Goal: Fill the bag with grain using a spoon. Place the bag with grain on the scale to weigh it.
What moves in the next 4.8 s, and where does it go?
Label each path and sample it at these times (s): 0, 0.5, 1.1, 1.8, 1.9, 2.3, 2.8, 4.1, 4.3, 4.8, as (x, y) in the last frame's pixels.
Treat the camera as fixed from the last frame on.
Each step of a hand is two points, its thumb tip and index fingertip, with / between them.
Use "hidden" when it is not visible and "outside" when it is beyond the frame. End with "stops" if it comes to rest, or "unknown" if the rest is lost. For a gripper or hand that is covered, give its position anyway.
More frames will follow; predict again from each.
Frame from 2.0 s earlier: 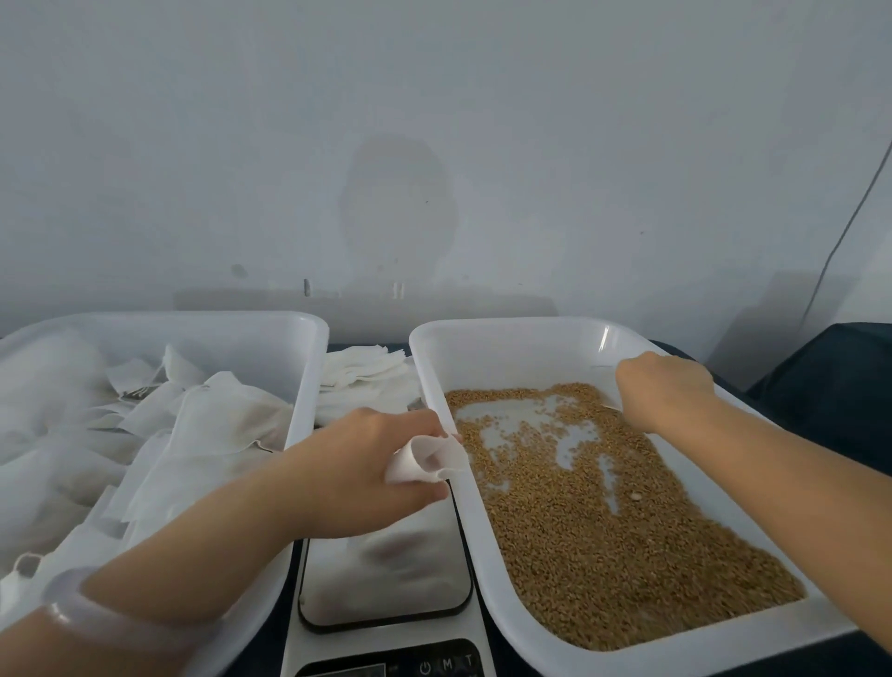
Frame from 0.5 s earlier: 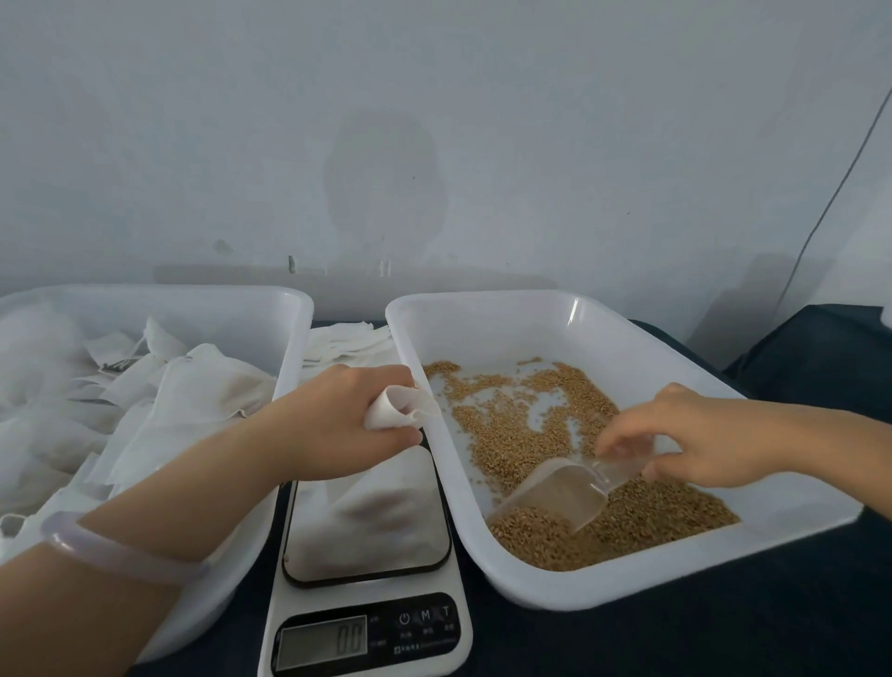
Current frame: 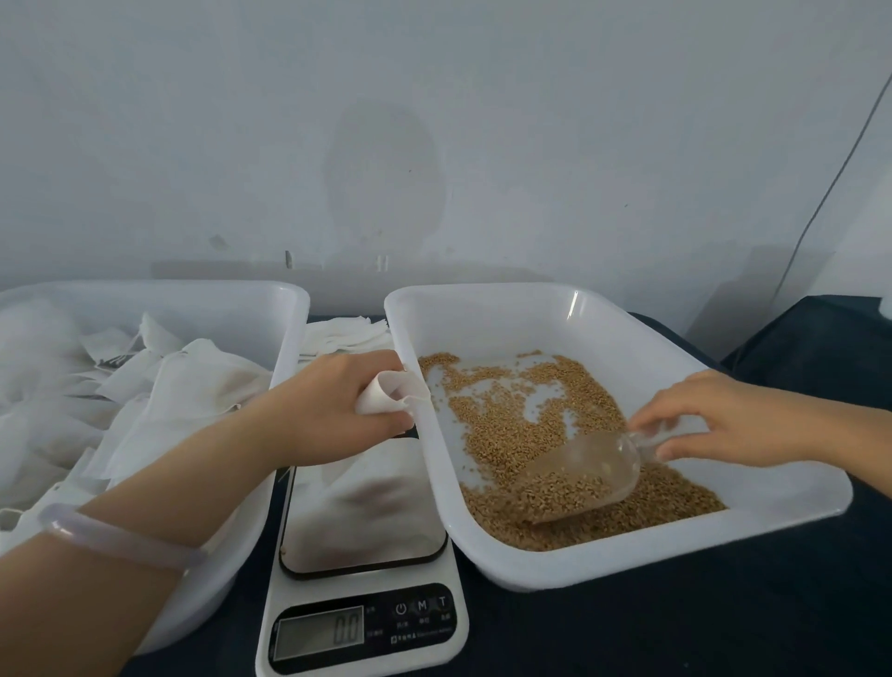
clear plastic scoop: (585, 473) (603, 470) (656, 436) (651, 362) (644, 370) (633, 366) (615, 361) (541, 479) stops
small white filter bag: (390, 399) (391, 397) (419, 330) (519, 415) (520, 416) (526, 428) (524, 436) (456, 350) (405, 359) (373, 369)
left hand: (411, 412)/(410, 402) (422, 413)/(413, 404) (486, 332)/(463, 296) (571, 436)/(534, 384) (573, 441)/(536, 390) (585, 450)/(532, 402) (578, 436)/(517, 404) (468, 288)/(468, 312) (414, 304)/(440, 327) (372, 434)/(361, 422)
right hand: (646, 460)/(620, 440) (677, 470)/(644, 440) (732, 441)/(699, 415) (764, 355)/(701, 320) (748, 361)/(685, 326) (708, 331)/(679, 309) (691, 330)/(662, 307) (562, 456)/(539, 410) (428, 389)/(414, 352) (360, 393)/(373, 371)

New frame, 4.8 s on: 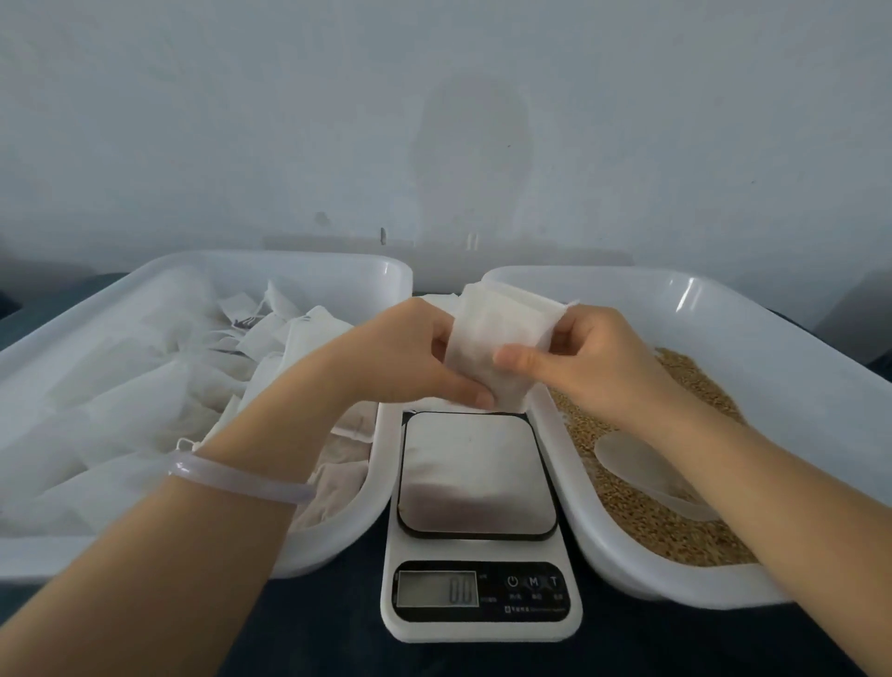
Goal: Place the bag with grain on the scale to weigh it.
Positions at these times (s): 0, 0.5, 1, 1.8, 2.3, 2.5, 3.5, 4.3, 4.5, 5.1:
small white filter bag: (498, 342) (472, 425) (472, 437) (469, 437) (470, 438) (470, 438) (472, 431) (469, 434) stops
left hand: (489, 407)/(485, 394) (471, 436)/(440, 419) (475, 436)/(444, 419) (484, 457)/(471, 407) (493, 454)/(481, 403) (496, 453)/(481, 403) (470, 441)/(454, 428) (483, 435)/(484, 404) (499, 439)/(495, 389) (499, 366)/(503, 384)
right hand: (488, 365)/(495, 345) (486, 419)/(531, 418) (458, 423)/(495, 435) (462, 471)/(465, 418) (475, 478)/(461, 408) (474, 473)/(462, 406) (481, 435)/(517, 434) (483, 441)/(476, 379) (485, 440)/(472, 337) (501, 370)/(476, 307)

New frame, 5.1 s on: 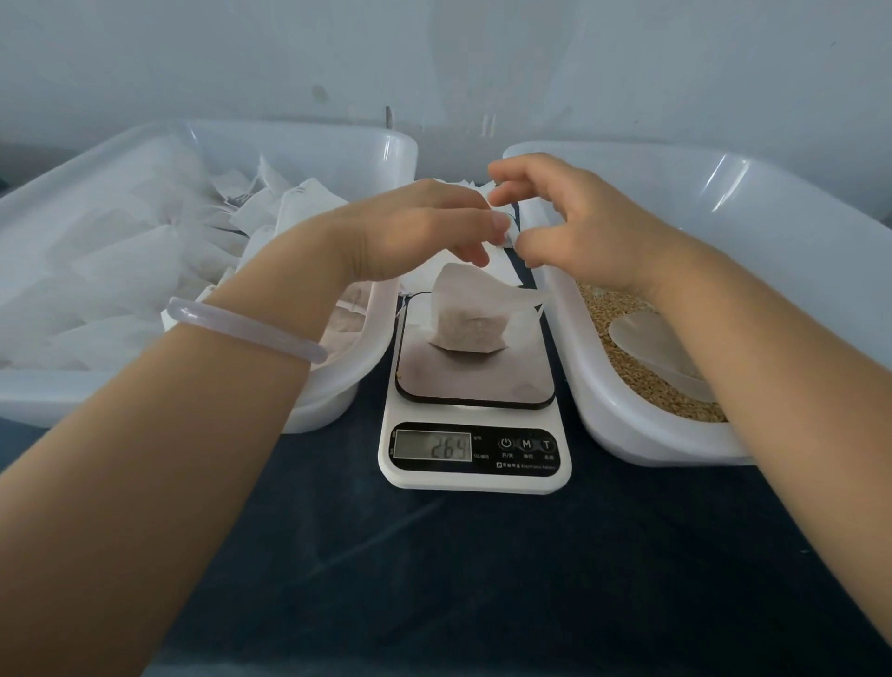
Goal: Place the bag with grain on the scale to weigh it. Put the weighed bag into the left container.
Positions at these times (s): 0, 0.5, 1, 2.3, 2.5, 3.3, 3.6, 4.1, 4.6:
small white filter bag: (474, 307) (500, 252) (528, 203) (684, 285) (684, 275) (685, 287) (681, 279) (687, 278) (689, 262)
left hand: (505, 223)/(509, 252) (494, 241)/(470, 247) (524, 144)/(512, 153) (504, 193)/(496, 180) (504, 190)/(495, 177) (505, 190)/(496, 183) (504, 192)/(496, 185) (504, 196)/(497, 191) (506, 203)/(497, 196)
right hand: (509, 238)/(485, 169) (507, 156)/(498, 151) (488, 234)/(463, 206) (684, 315)/(675, 300) (683, 309)/(681, 299) (674, 326)/(683, 313) (653, 303)/(662, 298) (659, 303)/(677, 290) (671, 271)/(661, 262)

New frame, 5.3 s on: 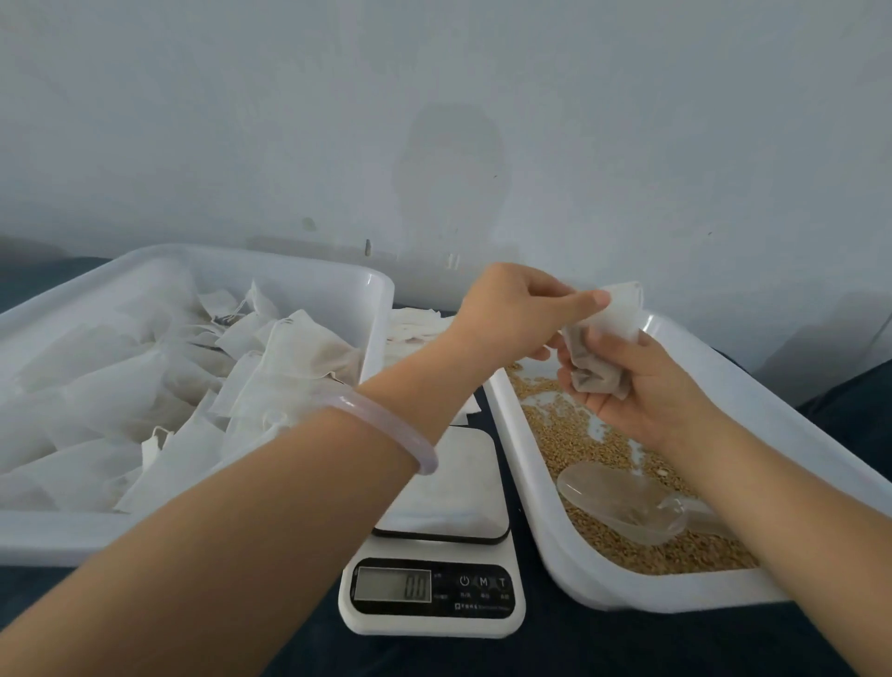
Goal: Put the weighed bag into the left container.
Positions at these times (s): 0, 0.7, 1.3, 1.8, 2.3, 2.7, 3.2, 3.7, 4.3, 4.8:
small white filter bag: (602, 339) (424, 400) (441, 441) (439, 449) (440, 442) (443, 445) (443, 439) (317, 259) (268, 297) (146, 395)
left hand: (604, 290)/(590, 304) (451, 368)/(438, 366) (440, 444)/(424, 434) (446, 451)/(431, 448) (454, 430)/(445, 416) (461, 412)/(459, 410) (456, 419)/(448, 415) (323, 281)/(307, 287) (248, 311)/(252, 309) (142, 360)/(118, 345)
right hand: (582, 333)/(569, 321) (452, 387)/(445, 397) (434, 438)/(460, 443) (421, 438)/(442, 452) (450, 419)/(439, 366) (459, 410)/(443, 360) (441, 444)/(465, 431) (462, 359)/(468, 350) (467, 366)/(466, 356) (465, 367)/(463, 352)

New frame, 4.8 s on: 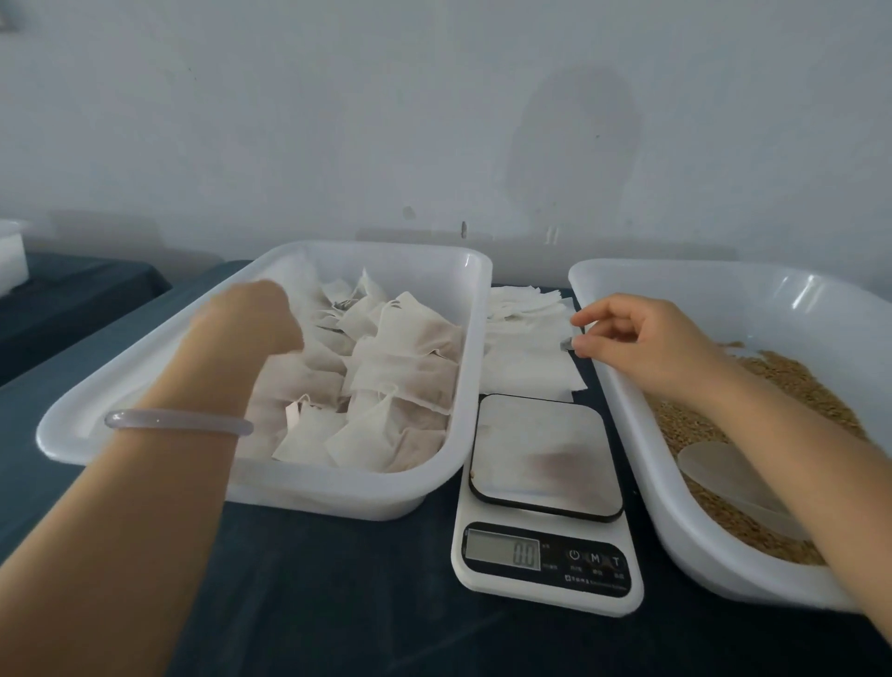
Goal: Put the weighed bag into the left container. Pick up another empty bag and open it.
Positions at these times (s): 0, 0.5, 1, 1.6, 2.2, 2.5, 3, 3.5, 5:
small white filter bag: hidden hidden hidden (564, 334) (559, 306) (561, 290) (565, 307) (557, 345) (563, 294)
left hand: (283, 339)/(265, 327) (532, 347)/(532, 344) (529, 346)/(530, 343) (541, 307)/(545, 327) (525, 294)/(543, 290) (523, 269)/(526, 281) (560, 265)/(557, 238) (584, 313)/(591, 307) (504, 192)/(539, 243)
right hand: (569, 339)/(567, 325) (574, 332)/(570, 316) (571, 331)/(569, 317) (569, 325)/(591, 265) (588, 310)/(596, 274) (595, 306)/(605, 269) (608, 289)/(626, 291) (596, 307)/(601, 297) (594, 297)/(584, 277)

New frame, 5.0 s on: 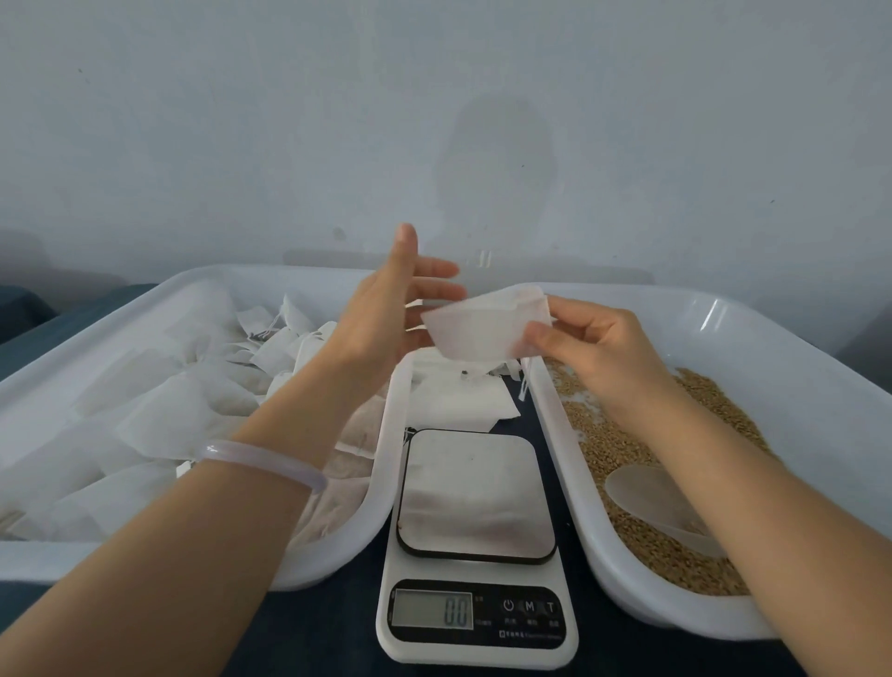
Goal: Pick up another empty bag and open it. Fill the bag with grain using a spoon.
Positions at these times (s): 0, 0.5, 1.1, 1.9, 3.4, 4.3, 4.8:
clear plastic scoop: (661, 505) (661, 505) (661, 505) (661, 505) (661, 505) (704, 521) (714, 523)
small white filter bag: (488, 327) (512, 295) (467, 374) (494, 355) (517, 354) (520, 411) (518, 412)
left hand: (423, 222)/(463, 274) (454, 311)/(457, 301) (496, 333)/(499, 304) (489, 378)/(494, 337) (588, 371)/(526, 325) (585, 424)/(566, 390) (587, 423)/(564, 395)
right hand: (519, 329)/(507, 311) (543, 309)/(537, 288) (504, 362)/(483, 333) (514, 351)/(524, 325) (794, 524)/(767, 489) (800, 541)/(772, 511) (783, 530)/(740, 495)

